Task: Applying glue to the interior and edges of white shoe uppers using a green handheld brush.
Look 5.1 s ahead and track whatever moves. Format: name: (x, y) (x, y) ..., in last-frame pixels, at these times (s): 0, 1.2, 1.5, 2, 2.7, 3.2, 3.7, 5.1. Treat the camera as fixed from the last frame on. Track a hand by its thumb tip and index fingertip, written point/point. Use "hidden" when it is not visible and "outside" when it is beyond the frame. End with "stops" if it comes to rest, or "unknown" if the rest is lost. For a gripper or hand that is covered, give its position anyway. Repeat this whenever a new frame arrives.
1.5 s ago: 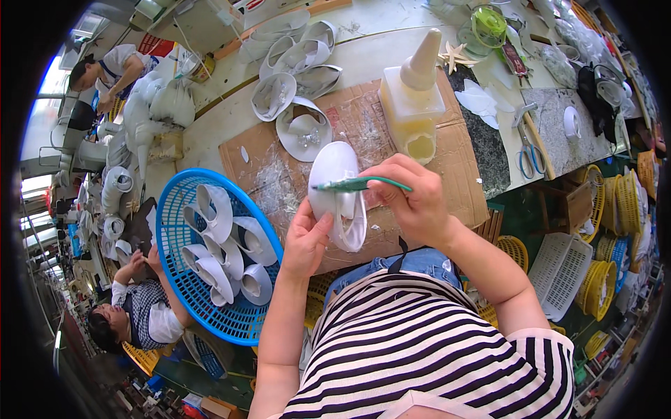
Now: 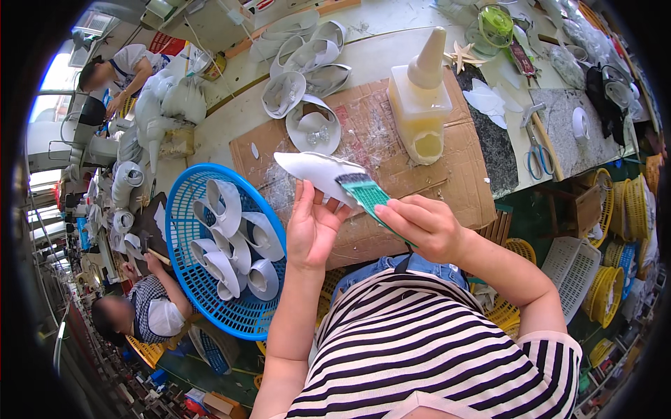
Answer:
green glue brush: (371, 199) (432, 148) (409, 188) (375, 188) (452, 171) (409, 181) (401, 211) (438, 154)
white shoe upper: (323, 176) (355, 179) (338, 173) (322, 151) (351, 137) (380, 174) (368, 206) (387, 209)
left hand: (303, 184)/(312, 166) (314, 193)/(330, 182) (296, 186)/(315, 168) (293, 157)/(302, 161) (341, 167)/(346, 149) (364, 192)/(367, 188) (358, 216)/(363, 210) (371, 213)/(367, 213)
right hand: (400, 231)/(382, 206) (451, 152)/(441, 144) (421, 194)/(416, 177) (387, 206)/(388, 186) (464, 172)/(458, 168) (418, 196)/(413, 184) (407, 216)/(402, 207) (452, 157)/(449, 150)

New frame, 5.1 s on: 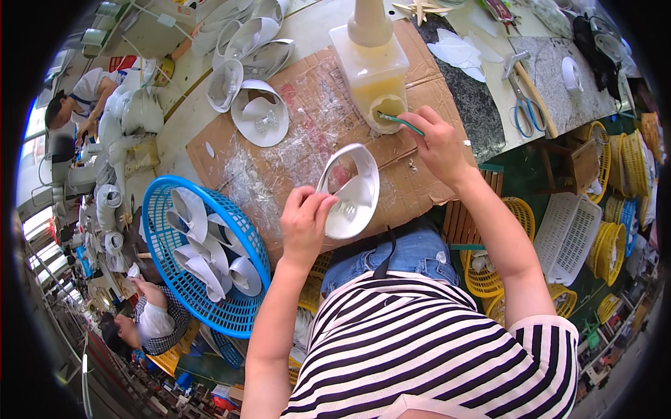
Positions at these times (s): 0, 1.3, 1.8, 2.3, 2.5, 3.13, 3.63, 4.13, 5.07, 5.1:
green glue brush: (401, 122) (435, 114) (369, 161) (364, 189) (352, 170) (345, 205) (361, 199) (408, 106) (380, 132) (380, 132)
white shoe upper: (349, 192) (343, 187) (354, 179) (345, 186) (340, 184) (336, 186) (336, 185) (261, 180) (208, 230) (208, 230)
left hand: (331, 200)/(327, 199) (336, 212)/(323, 206) (341, 206)/(342, 184) (334, 209)/(318, 188) (331, 208)/(313, 187) (321, 212)/(304, 190) (324, 210)/(306, 185) (238, 219)/(225, 207) (226, 242)/(212, 241) (217, 236)/(204, 237)
right hand: (417, 123)/(413, 114) (453, 112)/(444, 119) (372, 163)/(369, 156) (375, 185)/(370, 181) (358, 174)/(357, 167) (367, 217)/(352, 205) (373, 198)/(369, 189) (434, 104)/(424, 109) (398, 123)/(392, 129) (399, 123)/(393, 129)

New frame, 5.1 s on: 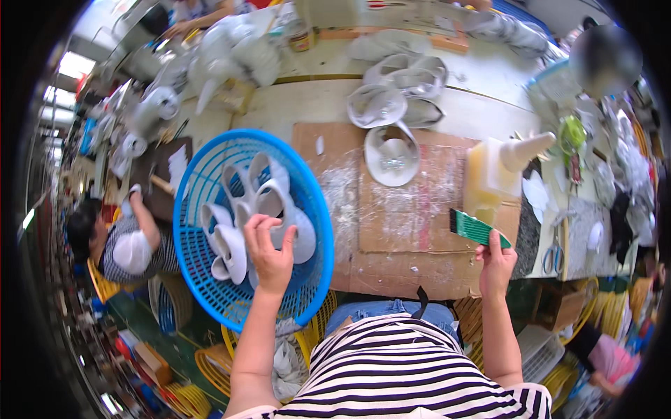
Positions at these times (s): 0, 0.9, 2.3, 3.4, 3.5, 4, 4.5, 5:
green glue brush: (478, 229) (486, 235) hidden (513, 226) (511, 228) (499, 239) (478, 236) (449, 269)
white shoe upper: (376, 106) (356, 100) (416, 218) (421, 234) (419, 237) (421, 239) (436, 242) (430, 229)
left hand: (295, 228)/(284, 220) (341, 124)/(337, 101) (411, 224)/(404, 201) (404, 234)/(408, 221) (405, 238)/(409, 225) (406, 231)/(414, 225) (416, 235)/(428, 231) (406, 217)/(426, 213)
right hand: (495, 232)/(486, 232) (502, 236)/(491, 235) (460, 260)/(457, 240) (518, 228)/(520, 213) (518, 230)/(518, 218) (513, 236)/(504, 238) (489, 237)/(486, 230) (456, 297)/(458, 284)

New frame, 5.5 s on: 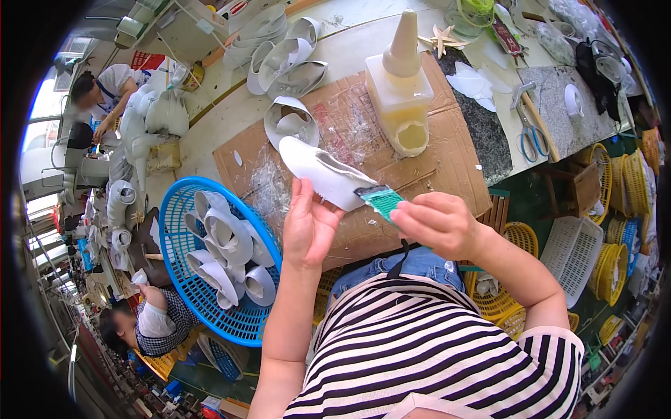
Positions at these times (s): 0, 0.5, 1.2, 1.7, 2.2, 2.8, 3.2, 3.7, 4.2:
green glue brush: (385, 202) (371, 180) (379, 162) (367, 164) (422, 145) (390, 189) (401, 195) (390, 220) (408, 175)
white shoe upper: (326, 173) (328, 169) (319, 173) (317, 169) (323, 170) (330, 162) (331, 173) (320, 186) (345, 200)
left hand: (304, 180)/(311, 160) (305, 175)/(311, 156) (293, 174)/(301, 158) (290, 172)/(299, 155) (289, 176)/(301, 161) (305, 175)/(320, 160) (303, 177)/(320, 156) (293, 194)/(299, 171) (316, 202)/(317, 171)
right hand: (406, 228)/(397, 212) (393, 208)/(388, 191) (400, 196)/(389, 180) (396, 200)/(381, 185) (429, 150)/(423, 142) (413, 201)/(407, 185) (433, 178)/(416, 176) (415, 223)/(407, 205) (432, 175)/(423, 164)

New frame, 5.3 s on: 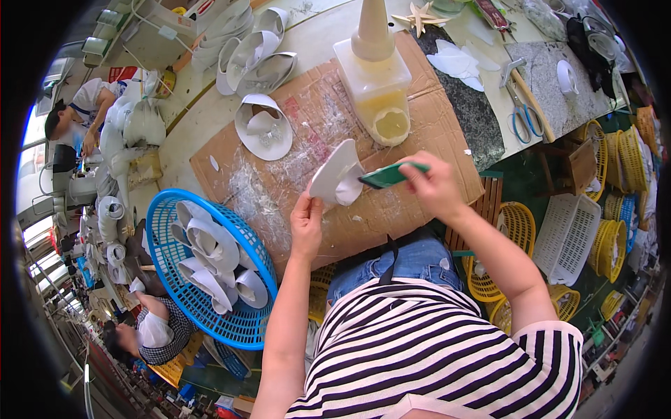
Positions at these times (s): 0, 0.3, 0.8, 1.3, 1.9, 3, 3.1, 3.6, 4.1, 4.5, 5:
green glue brush: (392, 175) (370, 199) (381, 210) (425, 181) (415, 180) (386, 187) (370, 188) (367, 204) (402, 129) (374, 168) (356, 221)
white shoe upper: (338, 175) (334, 203) (340, 229) (342, 204) (341, 204) (350, 195) (353, 193) (349, 200) (336, 190) (339, 194) (335, 197)
left hand: (319, 198)/(323, 185) (323, 222)/(324, 210) (321, 234)/(326, 226) (325, 224)/(327, 210) (327, 218)/(330, 197) (338, 209)/(329, 194) (341, 212)/(332, 197) (333, 223)/(327, 211) (310, 206)/(299, 192) (318, 211)/(309, 199) (312, 212)/(307, 197)
right hand: (404, 166)/(400, 165) (371, 200)/(366, 194) (385, 207)/(384, 206) (437, 176)/(432, 176) (430, 174)/(423, 173) (397, 185)/(392, 179) (377, 186)/(370, 180) (377, 197)/(375, 195) (415, 129)/(413, 122) (388, 159)/(381, 161) (375, 222)/(359, 215)

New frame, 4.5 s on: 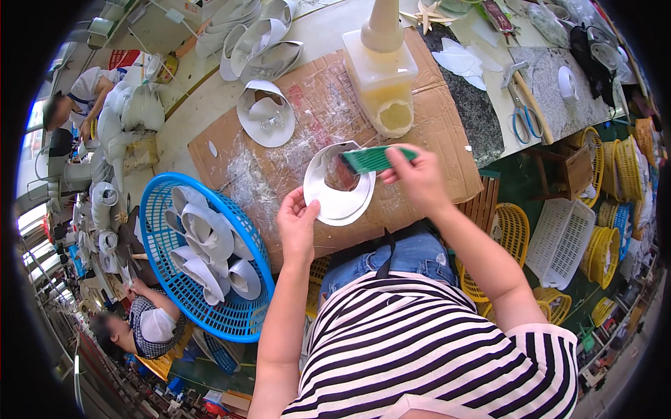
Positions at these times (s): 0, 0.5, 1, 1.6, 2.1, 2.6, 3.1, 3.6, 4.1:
green glue brush: (376, 158) (356, 210) (358, 200) (396, 134) (354, 153) (349, 156) (392, 154) (403, 135) (410, 146)
white shoe upper: (339, 183) (336, 186) (337, 183) (262, 201) (172, 302) (217, 291) stops
left hand: (317, 200)/(308, 187) (312, 201)/(307, 186) (310, 197)/(308, 184) (234, 236)/(227, 222) (176, 322)/(167, 317) (223, 290)/(213, 294) (267, 112)/(263, 104) (246, 135)/(260, 116) (249, 136)/(255, 129)
right hand: (391, 149)/(384, 151) (375, 212)/(360, 204) (378, 212)/(366, 202) (419, 135)/(409, 132) (370, 147)/(366, 144) (361, 149)/(359, 149) (409, 148)/(402, 149) (420, 132)/(413, 132) (425, 144)/(418, 144)

